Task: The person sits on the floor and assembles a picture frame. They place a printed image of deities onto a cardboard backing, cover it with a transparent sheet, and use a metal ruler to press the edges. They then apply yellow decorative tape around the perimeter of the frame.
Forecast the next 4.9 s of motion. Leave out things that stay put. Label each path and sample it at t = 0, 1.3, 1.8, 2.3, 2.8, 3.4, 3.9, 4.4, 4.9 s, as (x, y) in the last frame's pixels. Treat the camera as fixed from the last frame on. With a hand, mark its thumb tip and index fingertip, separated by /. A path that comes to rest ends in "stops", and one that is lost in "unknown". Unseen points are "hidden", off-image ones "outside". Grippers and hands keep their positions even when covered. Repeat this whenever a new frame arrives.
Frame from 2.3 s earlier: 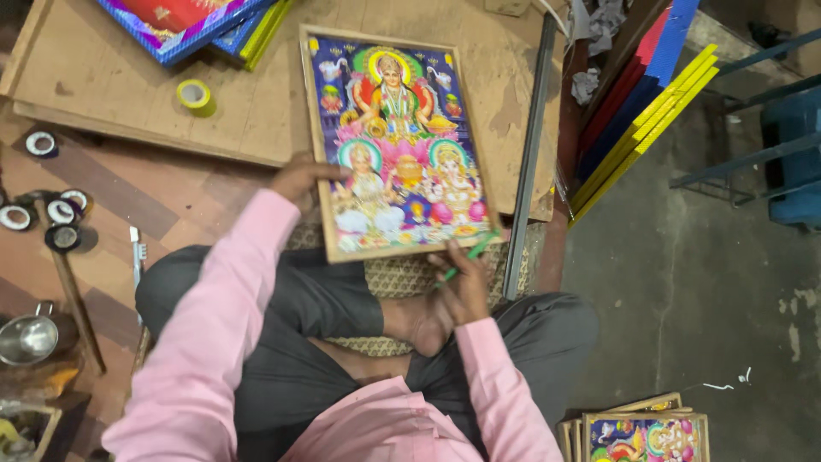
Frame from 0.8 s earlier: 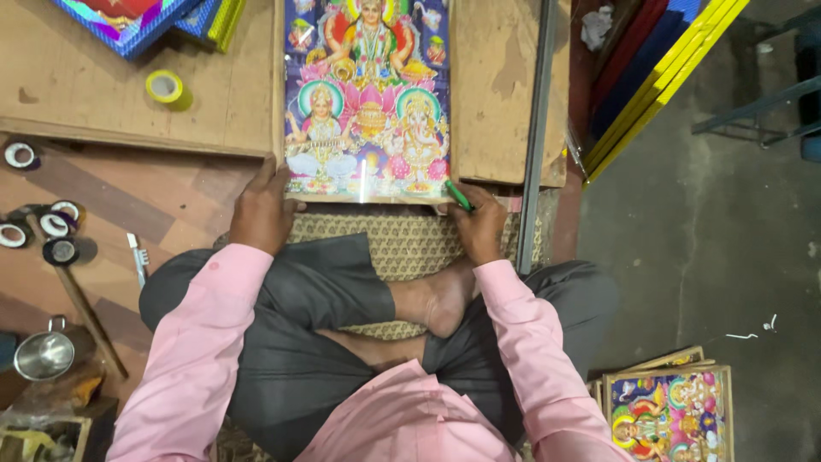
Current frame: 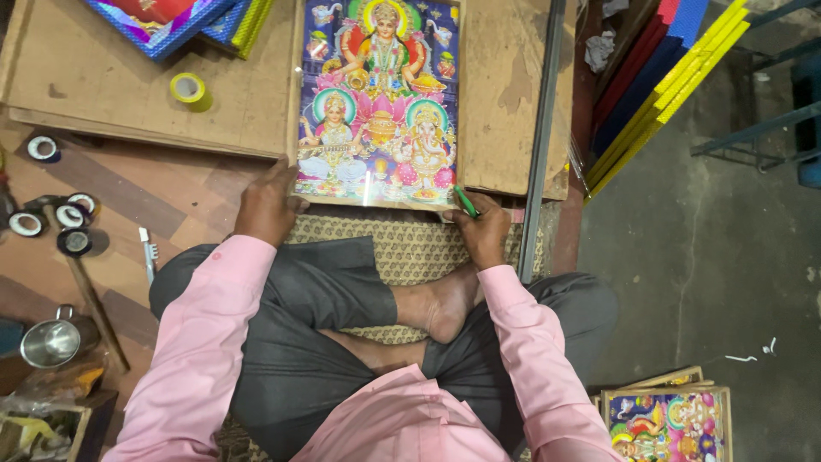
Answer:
green-handled cutter: (466, 201) (529, 218) (492, 261) (439, 238) (434, 240) (434, 236) (434, 237) (434, 236) (464, 237)
long gray metal ruler: (543, 126) (548, 105) (508, 136) (451, 137) (449, 163) (446, 156) (447, 156) (446, 157) (437, 159)
left hand: (303, 204)/(295, 165) (296, 202)/(291, 168) (289, 203)/(286, 168) (439, 156)/(440, 90) (432, 173)/(444, 89) stops
right hand: (449, 213)/(461, 193) (520, 225)/(539, 214) (478, 261)/(498, 243) (434, 246)/(452, 226) (432, 246)/(450, 227) (430, 244)/(449, 221) (430, 244)/(449, 223) (429, 245)/(450, 223) (455, 231)/(465, 224)

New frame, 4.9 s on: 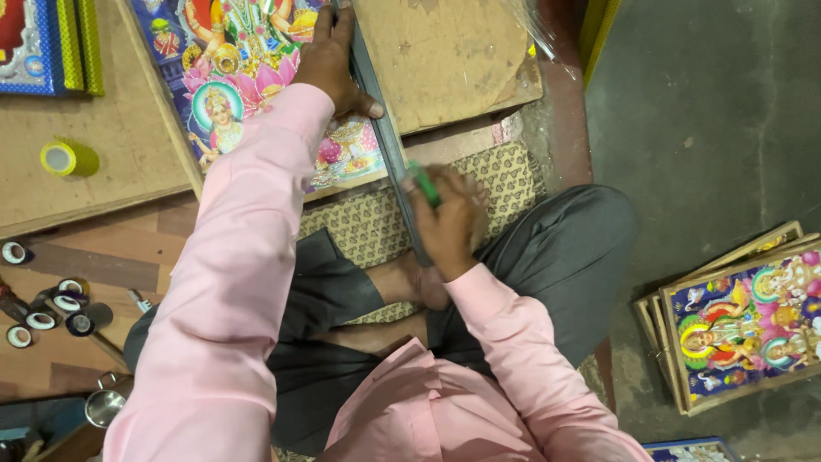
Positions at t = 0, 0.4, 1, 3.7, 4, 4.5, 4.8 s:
green-handled cutter: (425, 185) (498, 172) (440, 196) hidden (433, 165) (430, 183) (441, 179)
long gray metal ruler: (371, 98) (379, 96) (384, 95) (382, 92) (384, 96) (373, 70) (372, 21)
left hand: (374, 118)/(344, 1) (377, 116)/outside (382, 116)/outside (386, 126)/(353, 6) (387, 123)/(350, 3) (385, 110)/outside (340, 167)/(290, 96)
right hand: (409, 183)/(422, 168) (472, 162)/(462, 160) (425, 188)/(422, 167) unknown

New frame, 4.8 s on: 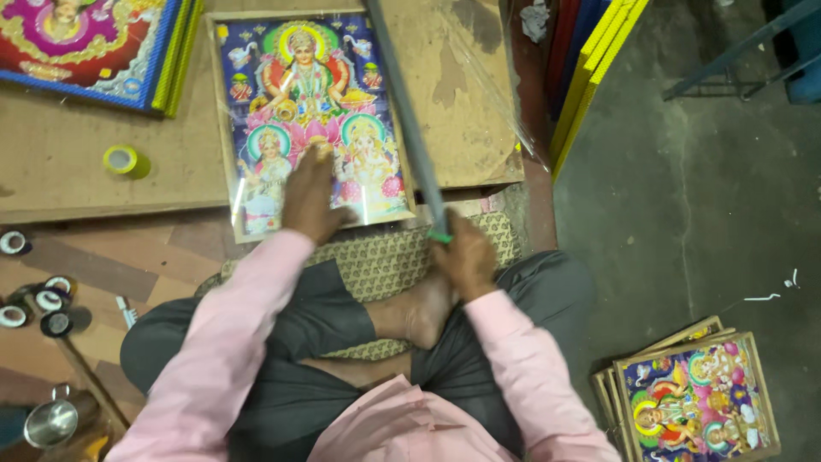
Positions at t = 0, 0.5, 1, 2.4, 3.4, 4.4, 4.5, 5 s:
green-handled cutter: (440, 237) (458, 198) (442, 217) (419, 212) (454, 184) (433, 203) (434, 205) (428, 203)
long gray metal ruler: (404, 110) (445, 107) (445, 107) (445, 107) (444, 103) (445, 112) stops
left hand: (355, 216)/(328, 152) (288, 241)/(247, 206) (287, 240)/(250, 209) (280, 238)/(250, 205) (290, 237)/(261, 209) stops
right hand: (430, 240)/(447, 207) (433, 199)/(440, 210) (420, 202)/(423, 214) (416, 215)/(424, 191) (442, 197)/(443, 196) (427, 207)/(436, 202) (428, 205)/(436, 204) (420, 207)/(429, 201)

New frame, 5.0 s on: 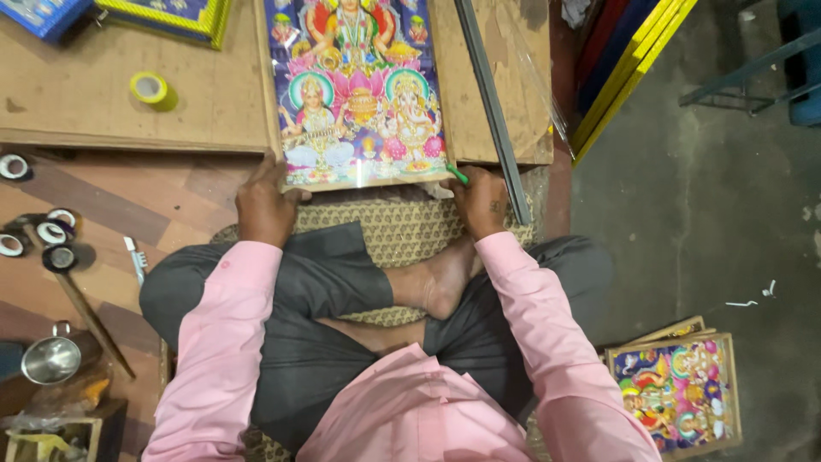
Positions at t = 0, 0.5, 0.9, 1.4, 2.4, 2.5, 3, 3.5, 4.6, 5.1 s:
wood-framed deity picture with clear cover: (355, 72) (353, 71) (351, 74) (356, 69) (348, 69) (348, 71) (353, 68) (355, 69) (365, 76) (371, 91)
green-handled cutter: (457, 175) (500, 155) (542, 111) (533, 101) stops
long gray metal ruler: (485, 80) (482, 73) (480, 76) (480, 59) (501, 66) stops
left hand: (305, 194)/(284, 164) (306, 194)/(281, 162) (286, 179)/(263, 160) (308, 187)/(300, 172) (448, 263)/(429, 250) (445, 280)/(427, 263) (383, 235)/(386, 222) (302, 181)/(290, 175) (235, 119)/(200, 101) (164, 91)/(136, 73)
right hand: (445, 179)/(454, 174) (486, 158)/(500, 145) (527, 120)/(545, 100) (500, 150)/(509, 133) (431, 168)/(449, 140) (429, 167)/(450, 139) (438, 171)/(454, 148) (437, 165)/(445, 149) (456, 167)/(467, 151) (450, 176)/(464, 149)

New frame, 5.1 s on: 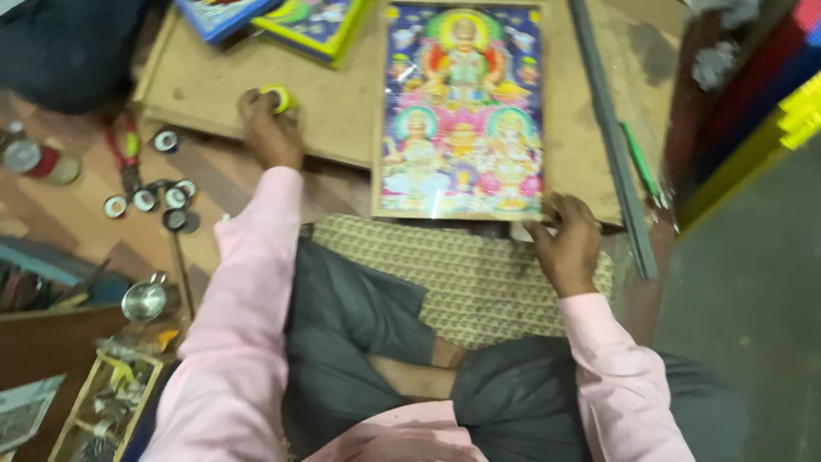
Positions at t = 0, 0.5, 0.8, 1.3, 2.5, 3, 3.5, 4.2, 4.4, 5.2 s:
yellow decorative tape roll: (277, 100) (522, 220) (507, 235) (410, 263) (352, 229) (352, 231) (352, 226) (352, 224) (353, 224) (360, 230)
left hand: (286, 99)/(269, 81) (487, 239)/(489, 219) (486, 254)/(486, 234) (437, 277)/(421, 262) (371, 233)/(366, 226) (375, 237)/(365, 228) (377, 229)/(369, 223) (377, 228)/(371, 222) (377, 230)/(371, 224) (384, 223)/(379, 217)
right hand: (530, 222)/(550, 198) (531, 233)/(524, 199) (519, 238)/(518, 225) (517, 258)/(520, 258) (557, 237)/(554, 244) (563, 235)/(560, 242) (565, 233)/(560, 244) (563, 232)/(559, 243) (562, 232)/(559, 243) (566, 224)/(571, 218)

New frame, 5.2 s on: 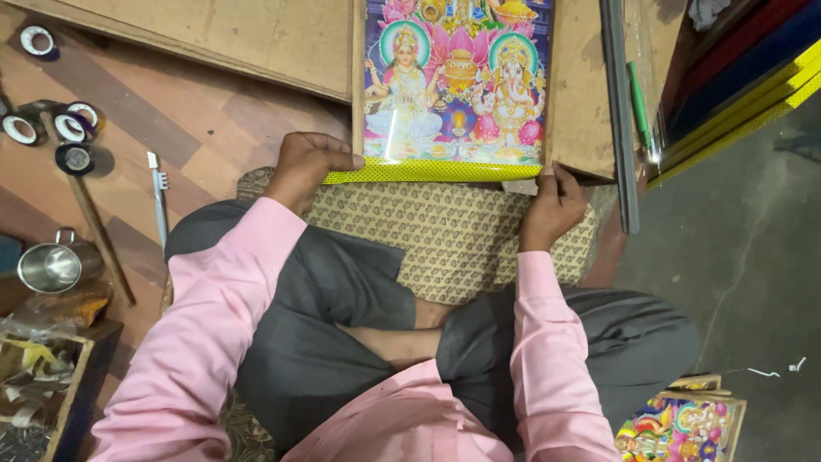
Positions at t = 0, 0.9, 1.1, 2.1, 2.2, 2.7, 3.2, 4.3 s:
yellow decorative tape roll: (331, 172) (330, 174) (330, 173) (354, 162) (356, 162) hidden hidden hidden
left hand: (357, 163)/(350, 156) (357, 163)/(351, 155) (356, 161)/(349, 155) (371, 165)/(369, 125) (372, 168)/(371, 131) (390, 171)/(383, 121) (423, 171)/(388, 126) (367, 172)/(384, 118)
right hand: (549, 168)/(554, 163) (400, 203)/(410, 159) (480, 191)/(518, 161) (508, 171)/(534, 152) (509, 170)/(535, 151) (506, 172)/(535, 153) (481, 173)/(532, 144) (543, 173)/(531, 149)

